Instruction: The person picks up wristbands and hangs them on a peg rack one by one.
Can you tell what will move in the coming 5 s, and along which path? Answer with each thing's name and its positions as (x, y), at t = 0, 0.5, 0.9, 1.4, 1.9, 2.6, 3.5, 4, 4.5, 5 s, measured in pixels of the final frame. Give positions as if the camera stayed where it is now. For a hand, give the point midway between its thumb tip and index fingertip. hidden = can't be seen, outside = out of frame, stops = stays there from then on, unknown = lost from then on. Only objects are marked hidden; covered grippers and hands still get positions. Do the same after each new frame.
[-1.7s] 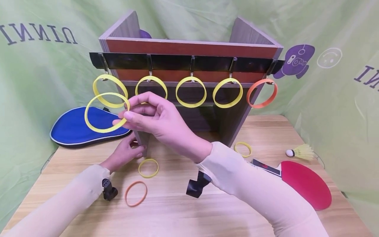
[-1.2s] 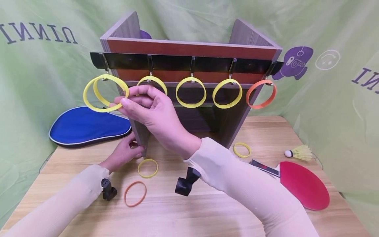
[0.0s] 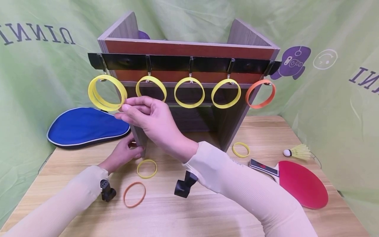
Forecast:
orange wristband: (134, 195) (134, 195) (134, 195) (134, 195) (134, 195) (133, 199) (140, 198) (148, 172) (144, 144) (145, 108)
right hand: (121, 106) (128, 128) (138, 162) (148, 189) (146, 192) (143, 193) (147, 193) (157, 168) (157, 141) (161, 111)

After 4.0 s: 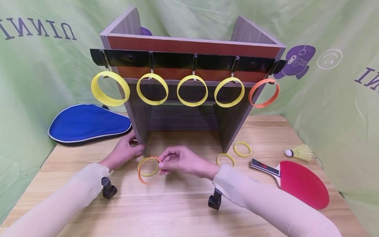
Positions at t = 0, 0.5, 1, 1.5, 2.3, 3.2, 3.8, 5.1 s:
orange wristband: (149, 170) (146, 142) (147, 106) (152, 88) stops
right hand: (158, 167) (159, 139) (163, 109) (168, 96) (161, 102) (153, 138) (155, 162) (158, 169)

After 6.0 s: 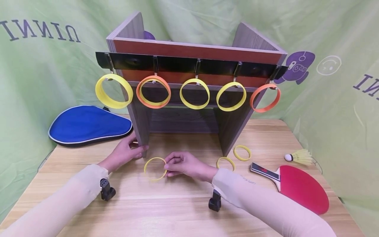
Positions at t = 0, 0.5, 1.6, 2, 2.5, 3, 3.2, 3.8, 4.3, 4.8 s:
yellow wristband: (156, 169) (164, 153) (192, 99) (198, 91) (196, 96) stops
right hand: (164, 168) (173, 153) (207, 103) (210, 99) (206, 107) (207, 113) (208, 121) (224, 147) (233, 159) (233, 162)

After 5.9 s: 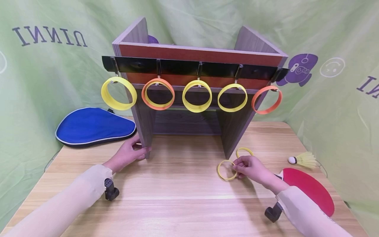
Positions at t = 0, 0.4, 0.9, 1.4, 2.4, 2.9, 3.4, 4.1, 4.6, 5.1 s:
yellow wristband: (227, 170) (221, 167) (224, 142) (236, 108) (233, 99) stops
right hand: (233, 169) (230, 167) (235, 144) (248, 113) (243, 107) (241, 117) (245, 135) (255, 142) (253, 153) (251, 155)

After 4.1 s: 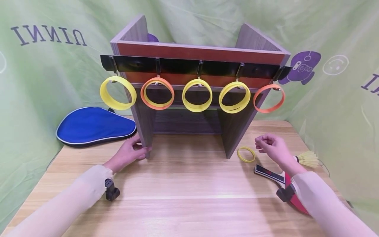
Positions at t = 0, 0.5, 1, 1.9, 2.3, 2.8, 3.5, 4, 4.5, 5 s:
yellow wristband: (246, 155) (247, 155) (245, 155) (247, 153) (256, 140) (282, 114) (294, 89) (299, 88) (298, 87) (267, 96)
right hand: (256, 142) (254, 152) (253, 154) (256, 151) (266, 139) (295, 113) (304, 87) (316, 86) (324, 84) (293, 91)

